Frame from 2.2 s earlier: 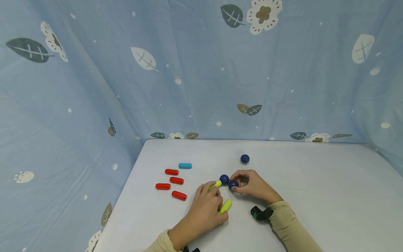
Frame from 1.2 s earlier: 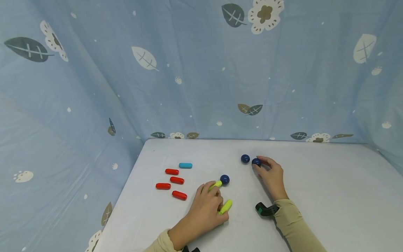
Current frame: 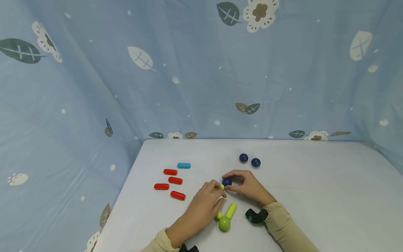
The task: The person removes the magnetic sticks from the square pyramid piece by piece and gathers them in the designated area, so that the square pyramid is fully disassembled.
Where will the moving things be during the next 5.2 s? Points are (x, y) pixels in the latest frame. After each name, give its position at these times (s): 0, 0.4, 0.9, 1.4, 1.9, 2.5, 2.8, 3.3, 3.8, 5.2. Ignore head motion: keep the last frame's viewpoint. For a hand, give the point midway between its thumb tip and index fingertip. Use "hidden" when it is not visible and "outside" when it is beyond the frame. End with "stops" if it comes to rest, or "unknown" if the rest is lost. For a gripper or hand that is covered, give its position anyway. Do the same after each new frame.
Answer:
dark blue magnetic ball: (227, 183) (226, 183) (229, 181) (230, 178) (267, 158) (267, 162) (266, 162) (267, 166) stops
lime green magnetic stick: (219, 188) (220, 191) (221, 196) (222, 195) (221, 196) (222, 196) (222, 196) (224, 197) (217, 199) (206, 193)
lime green magnetic stick: (219, 214) (219, 215) (218, 219) (218, 219) (218, 219) (218, 219) (218, 219) (222, 218) (226, 213) (227, 210)
lime green magnetic stick: (231, 211) (233, 212) (232, 216) (232, 216) (232, 216) (232, 216) (232, 216) (236, 224) (239, 227) (241, 222)
green magnetic ball: hidden hidden hidden hidden hidden hidden hidden (217, 204) (228, 199) (226, 195)
green magnetic ball: (224, 224) (228, 226) (225, 230) (225, 230) (225, 230) (225, 230) (225, 230) (225, 234) (224, 230) (227, 227)
left hand: (225, 202) (220, 203) (220, 208) (220, 208) (219, 208) (219, 208) (220, 207) (225, 199) (220, 203) (210, 196)
right hand: (223, 185) (223, 186) (225, 182) (228, 178) (264, 157) (265, 161) (265, 161) (269, 156) (229, 184) (222, 197)

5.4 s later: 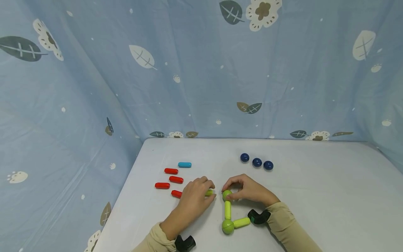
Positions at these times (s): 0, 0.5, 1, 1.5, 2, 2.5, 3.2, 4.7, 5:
lime green magnetic stick: (242, 223) (242, 223) (234, 226) (231, 227) (229, 229) stops
green magnetic ball: (227, 195) (227, 195) (227, 195) (228, 196) (228, 196) (230, 192) (270, 156) (281, 165) (280, 165)
green magnetic ball: (228, 227) (228, 227) (220, 226) (217, 226) (215, 226) stops
left hand: (214, 195) (225, 208) (221, 216) (219, 217) unknown
right hand: (223, 196) (223, 196) (224, 197) (224, 199) (225, 198) (226, 194) (269, 155) (278, 160) (277, 160)

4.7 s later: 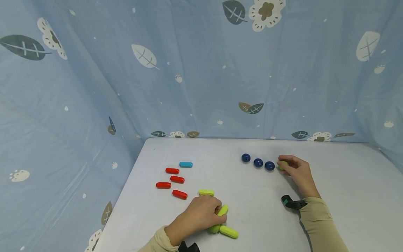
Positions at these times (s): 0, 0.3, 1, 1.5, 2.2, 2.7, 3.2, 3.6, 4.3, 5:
lime green magnetic stick: (223, 211) (223, 211) (221, 200) (219, 206) (218, 208) (202, 182) stops
lime green magnetic stick: (229, 232) (229, 232) (237, 209) (230, 219) (236, 215) (235, 214) (235, 213) (233, 213) (224, 209) (221, 205)
green magnetic ball: (214, 228) (214, 228) (228, 204) (231, 204) (233, 198) (232, 197) stops
left hand: (218, 220) (218, 220) (224, 205) (222, 209) (222, 211) (206, 186) (201, 186) (210, 185) (225, 212) (222, 208)
right hand: (279, 161) (278, 160) (272, 154) (225, 198) stops

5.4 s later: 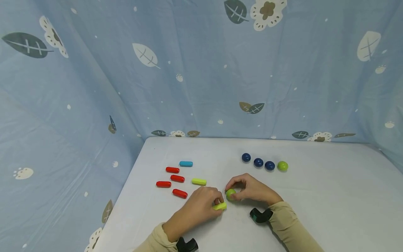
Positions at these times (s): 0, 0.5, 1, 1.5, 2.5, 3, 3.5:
lime green magnetic stick: (220, 206) (198, 172) (196, 174) stops
green magnetic ball: (230, 195) (230, 195) (230, 194) (230, 194) (239, 182) (253, 173) hidden
left hand: (221, 207) (201, 176) (195, 175) (199, 173) (233, 227) (234, 227) unknown
right hand: (227, 197) (227, 196) (226, 195) (226, 195) (235, 182) (250, 173) unknown

